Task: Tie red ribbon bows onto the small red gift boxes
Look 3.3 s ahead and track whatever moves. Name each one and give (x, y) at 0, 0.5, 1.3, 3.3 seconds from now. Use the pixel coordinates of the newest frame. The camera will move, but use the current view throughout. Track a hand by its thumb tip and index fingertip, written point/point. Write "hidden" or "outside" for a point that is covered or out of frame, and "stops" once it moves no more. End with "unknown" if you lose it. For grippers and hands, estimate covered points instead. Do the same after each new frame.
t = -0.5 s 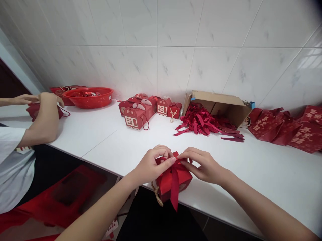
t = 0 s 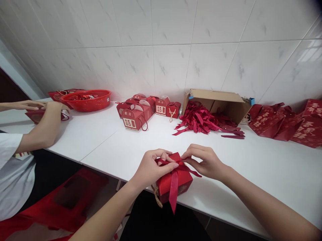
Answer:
red gift box with gold rope handles: (173, 179) (171, 179) (173, 183) (251, 130)
red satin ribbon bow: (177, 167) (176, 167) (178, 169) (263, 113)
left hand: (177, 164)/(164, 167) (174, 170)/(159, 166) (175, 167)/(157, 168) (148, 157)/(146, 149)
right hand: (186, 158)/(182, 160) (187, 158)/(187, 162) (186, 158)/(187, 162) (280, 103)/(279, 108)

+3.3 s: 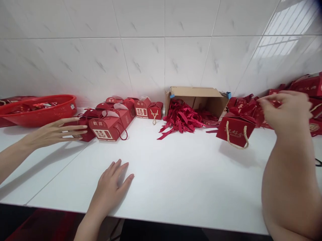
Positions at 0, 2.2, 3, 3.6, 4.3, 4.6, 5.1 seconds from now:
red gift box with gold rope handles: (235, 130) (254, 132) stops
red satin ribbon bow: (245, 111) (258, 122) stops
red gift box with red cord handles: (107, 127) (153, 176) (168, 197) (164, 193) (161, 193) (162, 194) (163, 196)
red satin ribbon: hidden (225, 180) (206, 191) (211, 194) (206, 199) (206, 203) (205, 199)
left hand: (130, 176)/(127, 166) (146, 193)/(133, 158) (150, 218)/(142, 183) (187, 218)/(172, 180) (172, 225)/(167, 183) (176, 222)/(176, 190) (178, 219)/(170, 182)
right hand: (257, 99)/(255, 103) (201, 155)/(193, 148) (197, 156)/(191, 157) (220, 198)/(204, 196) (220, 200)/(197, 200) (217, 201)/(195, 205) (216, 197)/(194, 202)

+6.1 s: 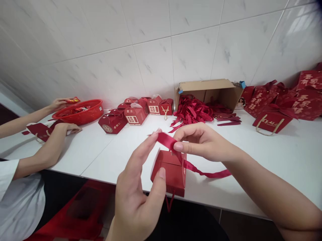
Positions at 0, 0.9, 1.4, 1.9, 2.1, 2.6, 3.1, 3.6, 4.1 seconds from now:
red gift box with red cord handles: (170, 173) (173, 181) (174, 182) (174, 182) (172, 179) (171, 179) (168, 179) (172, 178) (174, 177)
red satin ribbon: (185, 163) (182, 166) (180, 169) (183, 171) (177, 167) (174, 165) (171, 169) stops
left hand: (162, 170)/(154, 137) (154, 169)/(154, 157) (156, 170)/(154, 159) (152, 167)/(154, 176) (139, 173)/(136, 182) (159, 160)/(159, 165) (155, 171)/(153, 182) (145, 178)/(143, 186) (143, 175)/(143, 174)
right hand: (177, 148)/(177, 153) (165, 157)/(171, 169) (165, 160)/(167, 172) (162, 156)/(168, 166) (181, 139)/(182, 144) (187, 172)/(192, 175) (184, 159)/(191, 172) (185, 167)/(195, 170) (187, 164)/(194, 166)

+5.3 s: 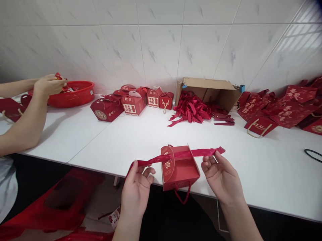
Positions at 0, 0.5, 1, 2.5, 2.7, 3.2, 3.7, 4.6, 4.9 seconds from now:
red gift box with red cord handles: (180, 167) (178, 168) (180, 174) (186, 181) (186, 181) (186, 181) (178, 169) stops
red satin ribbon: (176, 155) (176, 154) (178, 155) (198, 108) (198, 116) (177, 129) (177, 153) (177, 158) (176, 158)
left hand: (140, 160)/(140, 165) (125, 153)/(127, 162) (110, 142)/(108, 148) (196, 118)/(179, 120) (195, 127)/(176, 120) (174, 121)/(172, 111) (128, 154)/(122, 145) (170, 161)/(171, 154) (170, 162)/(170, 154)
right hand: (215, 152)/(215, 154) (235, 147)/(236, 148) (248, 129)/(250, 128) (199, 111)/(189, 110) (199, 124)/(191, 121) (200, 127)/(182, 133) (228, 142)/(225, 142) (186, 175)/(178, 150) (184, 175)/(177, 149)

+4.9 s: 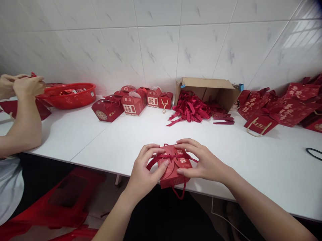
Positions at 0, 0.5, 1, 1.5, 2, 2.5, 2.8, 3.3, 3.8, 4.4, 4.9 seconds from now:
red satin ribbon: (172, 157) (172, 157) (174, 156) (186, 148) (177, 151) (174, 153) (174, 153) (168, 152) (174, 148) (166, 151) (169, 156)
left hand: (166, 160)/(166, 152) (168, 161)/(161, 164) (161, 161)/(150, 160) (174, 152)/(176, 138) (172, 150)/(170, 135) (162, 149)/(153, 152) (157, 150)/(150, 164) (168, 152)/(159, 166) (173, 156)/(172, 146) (168, 159)/(169, 160) (166, 157)/(169, 159)
right hand: (179, 172)/(173, 148) (183, 154)/(187, 156) (190, 152)/(200, 162) (196, 149)/(191, 152) (178, 155)/(173, 158) (177, 154)/(174, 161) (178, 152)/(175, 159) (172, 155)/(169, 159) (174, 155)/(174, 165) (175, 159)/(168, 153) (174, 157)/(172, 163)

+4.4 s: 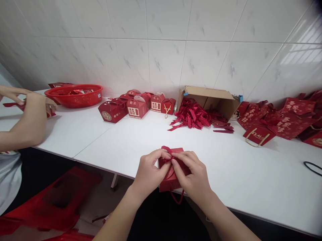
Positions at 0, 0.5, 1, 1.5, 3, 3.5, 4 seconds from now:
red gift box with red cord handles: (171, 173) (171, 172) (173, 174) (171, 179) stops
red satin ribbon: (169, 153) (170, 158) (173, 153) (174, 161) (168, 172) stops
left hand: (169, 160)/(171, 161) (167, 159)/(171, 161) (172, 162)/(174, 159) (167, 166)/(173, 166) (161, 157)/(167, 162) (156, 172)/(164, 172) (166, 170)/(163, 172)
right hand: (176, 161)/(170, 155) (176, 159)/(173, 166) (175, 157)/(170, 161) (184, 163)/(178, 155) (176, 178)/(162, 180) (175, 182)/(162, 183) (177, 180)/(165, 184)

